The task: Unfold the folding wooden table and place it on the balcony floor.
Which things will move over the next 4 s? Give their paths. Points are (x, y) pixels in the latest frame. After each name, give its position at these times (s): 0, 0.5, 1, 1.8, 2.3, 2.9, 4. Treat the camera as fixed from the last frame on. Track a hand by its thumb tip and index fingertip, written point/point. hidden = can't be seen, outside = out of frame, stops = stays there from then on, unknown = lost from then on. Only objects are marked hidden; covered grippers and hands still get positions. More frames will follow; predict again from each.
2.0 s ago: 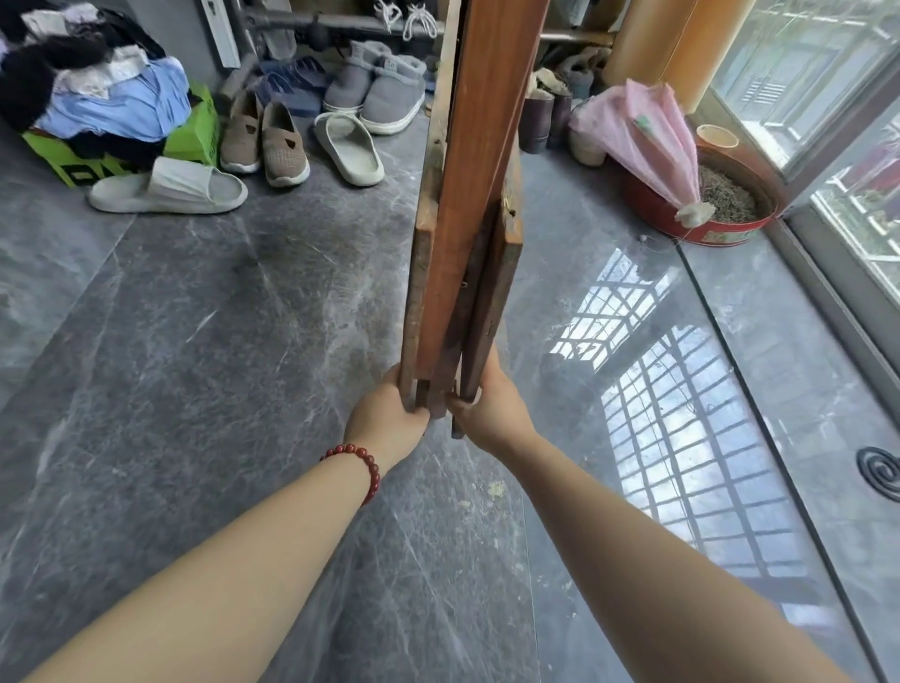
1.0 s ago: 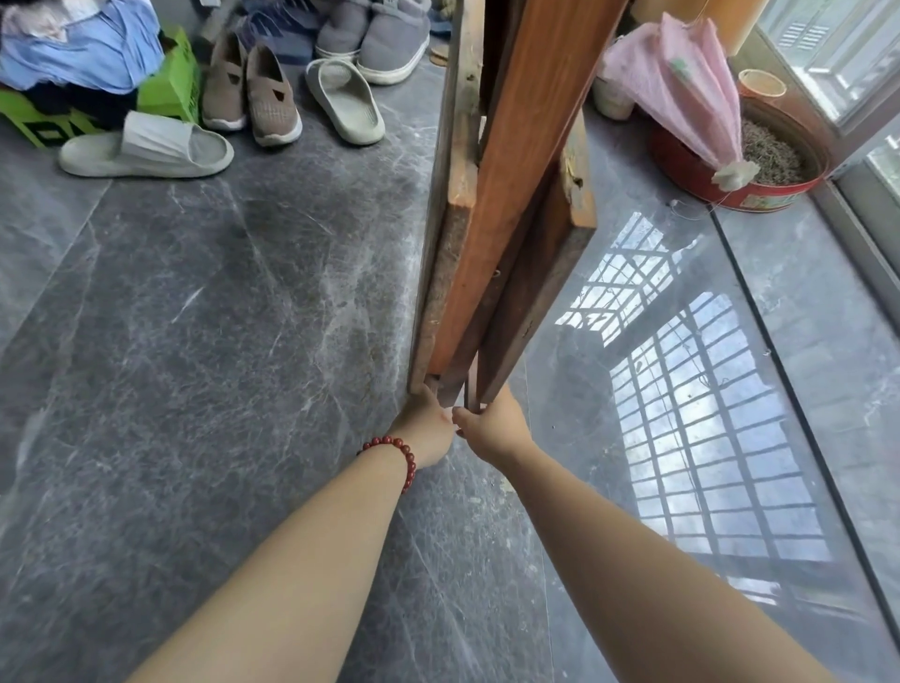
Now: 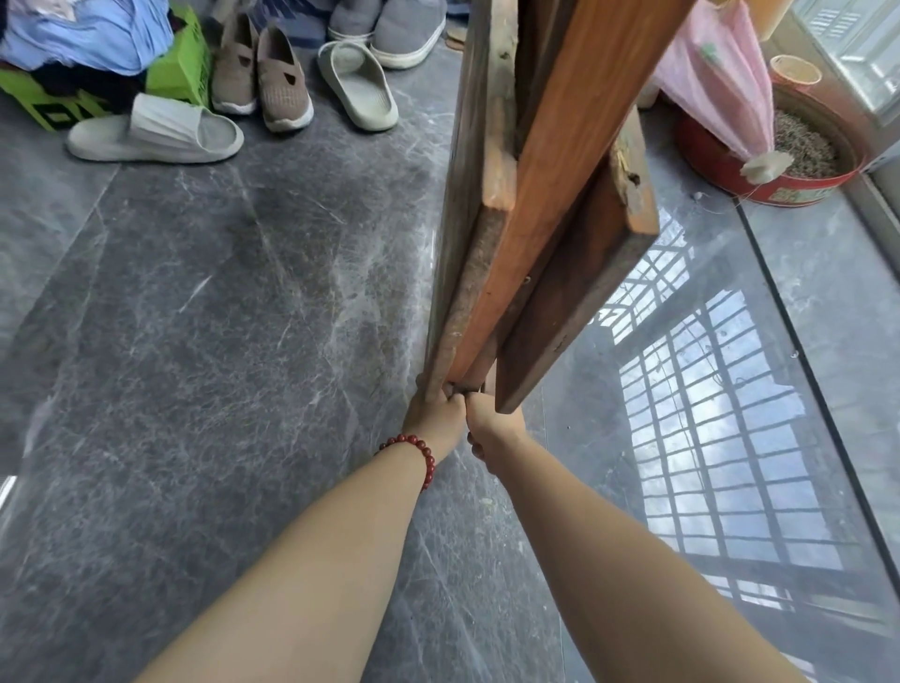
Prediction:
folding wooden table: (541, 190) (504, 192) (553, 191) (527, 186) (511, 196) (491, 182) (496, 173)
left hand: (453, 391)/(444, 385) (447, 409)/(448, 416) (438, 414)/(421, 399) (426, 432)/(413, 421) (417, 431)/(400, 416) (422, 412)/(405, 400) (411, 438)/(395, 435)
right hand: (472, 404)/(469, 412) (490, 414)/(496, 430) (531, 439)/(530, 448) (536, 449)/(529, 453) (520, 437)/(517, 442) (518, 423)/(516, 429) (521, 430)/(526, 456)

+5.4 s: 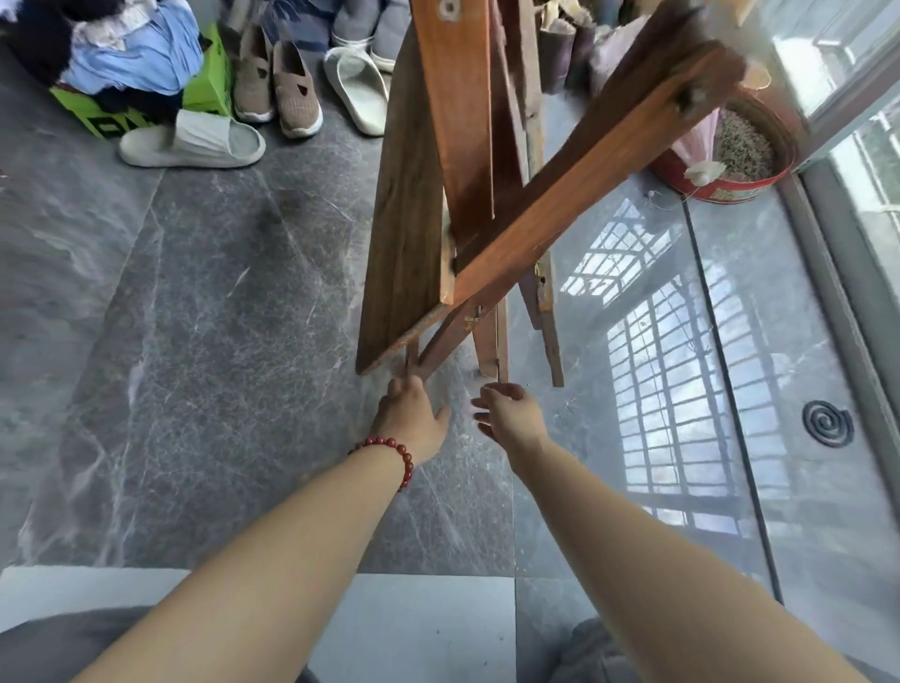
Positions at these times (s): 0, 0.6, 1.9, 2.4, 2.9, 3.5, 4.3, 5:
folding wooden table: (471, 204) (471, 204) hidden hidden (457, 204) (488, 212) (485, 210) (433, 183)
left hand: (446, 400)/(416, 377) (451, 318)/(457, 325) unknown
right hand: (485, 390)/(483, 390) (529, 330)/(510, 330) unknown

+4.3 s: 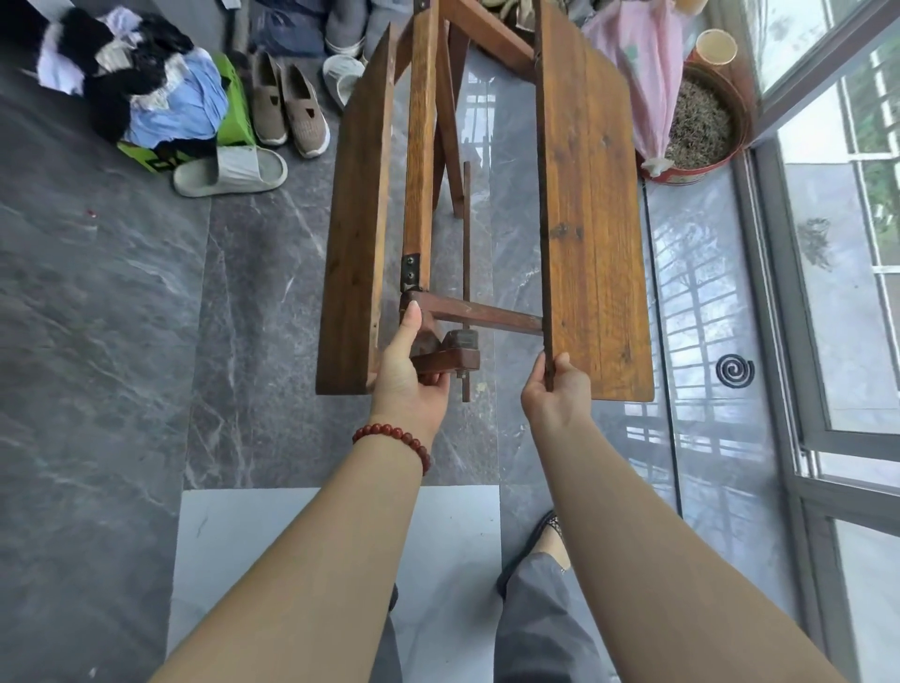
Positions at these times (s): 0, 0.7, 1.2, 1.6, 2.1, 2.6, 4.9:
folding wooden table: (471, 218) (417, 181) (403, 177) (423, 174) (421, 174) (421, 179) (494, 206)
left hand: (424, 302)/(424, 320) (389, 282)/(378, 351) (388, 304)/(368, 354) (407, 312)/(392, 354) (404, 314)/(385, 356) (406, 307)/(389, 351) (392, 347)/(438, 368)
right hand: (558, 351)/(554, 349) (568, 347)/(569, 341) (558, 358)/(560, 356) (570, 339)/(558, 358) (541, 332)/(547, 376) (593, 369)/(562, 383) (559, 380)/(594, 429)

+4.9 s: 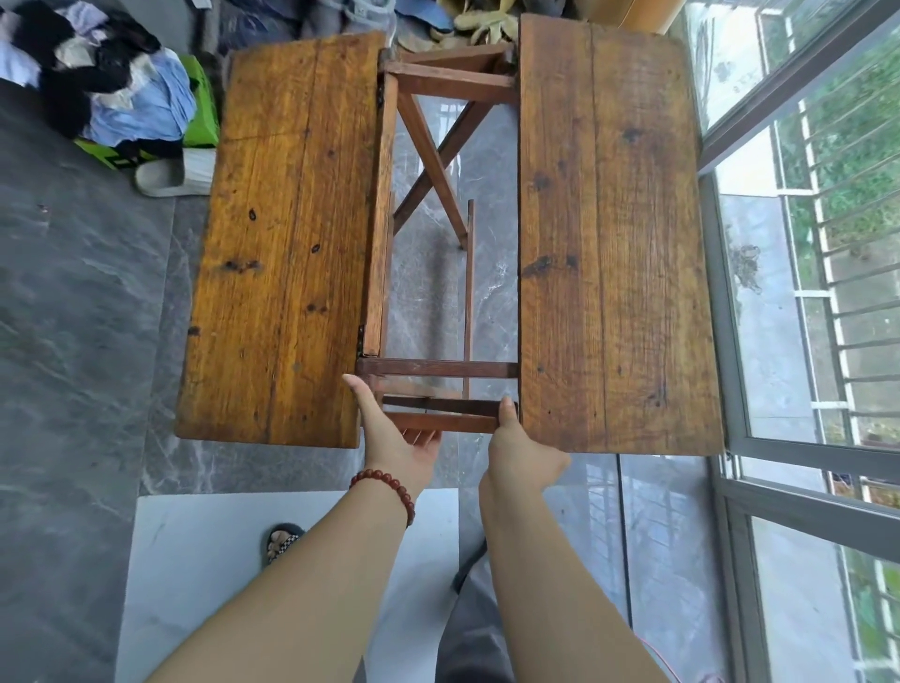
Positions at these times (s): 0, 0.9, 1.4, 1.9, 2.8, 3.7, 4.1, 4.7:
folding wooden table: (450, 246) (420, 245) (438, 237) (439, 242) (442, 229) (433, 171) (431, 174) (428, 176)
left hand: (356, 369)/(399, 385) (370, 366)/(387, 393) (407, 377)/(413, 409) (415, 377)/(416, 412) (406, 350)/(410, 382) (402, 347)/(409, 349) (345, 336)/(344, 359) (341, 333)/(343, 360)
right hand: (505, 399)/(535, 442) (495, 395)/(539, 442) (505, 395)/(534, 435) (500, 405)/(530, 438) (519, 389)/(522, 402) (508, 319)/(511, 356) (538, 352)/(526, 373) (533, 357)/(527, 367)

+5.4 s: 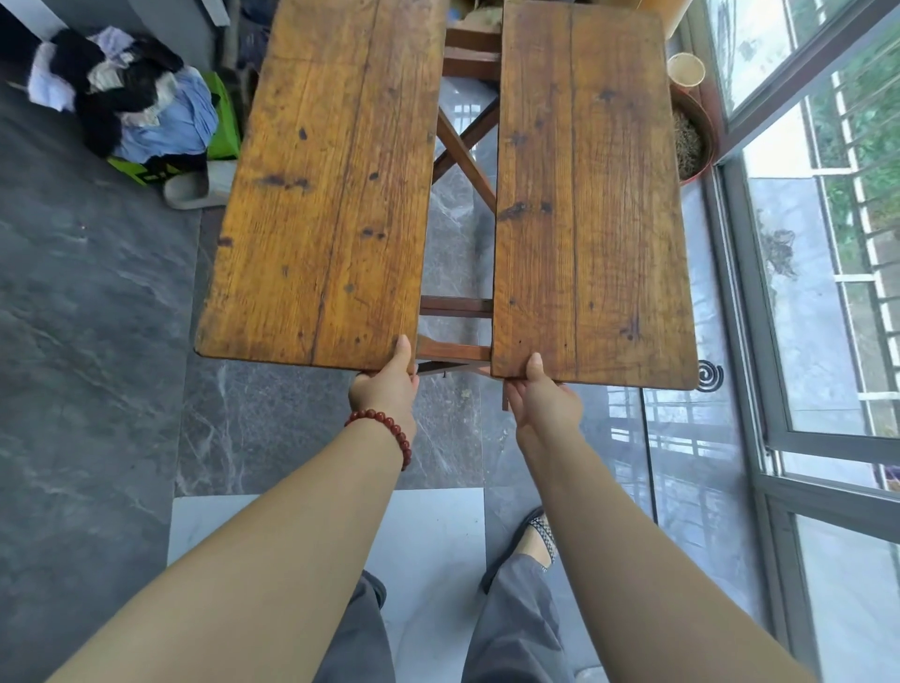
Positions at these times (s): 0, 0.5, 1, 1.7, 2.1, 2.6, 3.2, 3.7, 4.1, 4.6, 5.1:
folding wooden table: (460, 194) (458, 212) (452, 246) (435, 265) (425, 271) (421, 284) (415, 320) (434, 303) (448, 294) (414, 309) (414, 317)
left hand: (408, 336)/(403, 361) (414, 376)/(407, 397) (424, 414)/(419, 434) (434, 428)/(429, 446) (421, 435)/(415, 448) (420, 443)/(414, 455) (412, 488)/(409, 499) (432, 463)/(439, 480) (418, 449)/(427, 485) (372, 460)/(370, 492) (385, 470)/(382, 487)
right hand: (532, 357)/(524, 373) (521, 384)/(513, 399) (523, 414)/(516, 425) (481, 435)/(477, 445) (461, 443)/(454, 458) (459, 452)/(454, 462) (451, 491)/(444, 503) (503, 471)/(494, 487) (513, 467)/(504, 480) (456, 485)/(444, 504) (473, 493)/(459, 507)

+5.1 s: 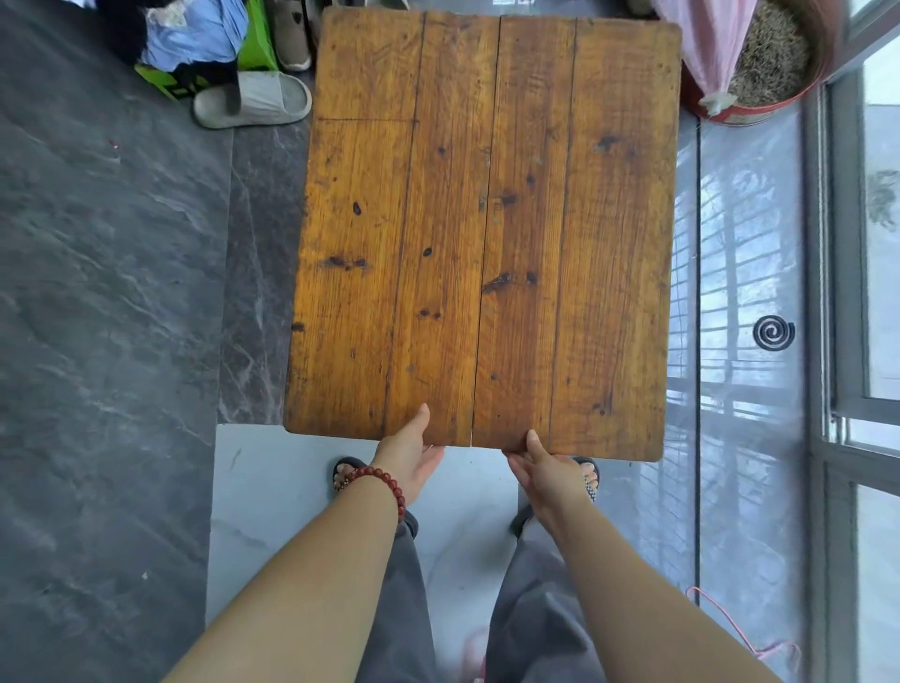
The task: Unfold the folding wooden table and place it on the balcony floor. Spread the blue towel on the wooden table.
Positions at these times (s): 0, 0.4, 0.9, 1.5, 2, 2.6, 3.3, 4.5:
folding wooden table: (484, 231) (494, 238) (483, 283) (483, 283) (483, 283) (483, 283) (483, 283) hidden
left hand: (433, 407)/(427, 424) (448, 421)/(439, 438) (461, 412)/(461, 411) (439, 342)/(455, 334) unknown
right hand: (527, 436)/(509, 450) (536, 444)/(521, 453) (533, 438)/(527, 444) (504, 345)/(486, 345) unknown

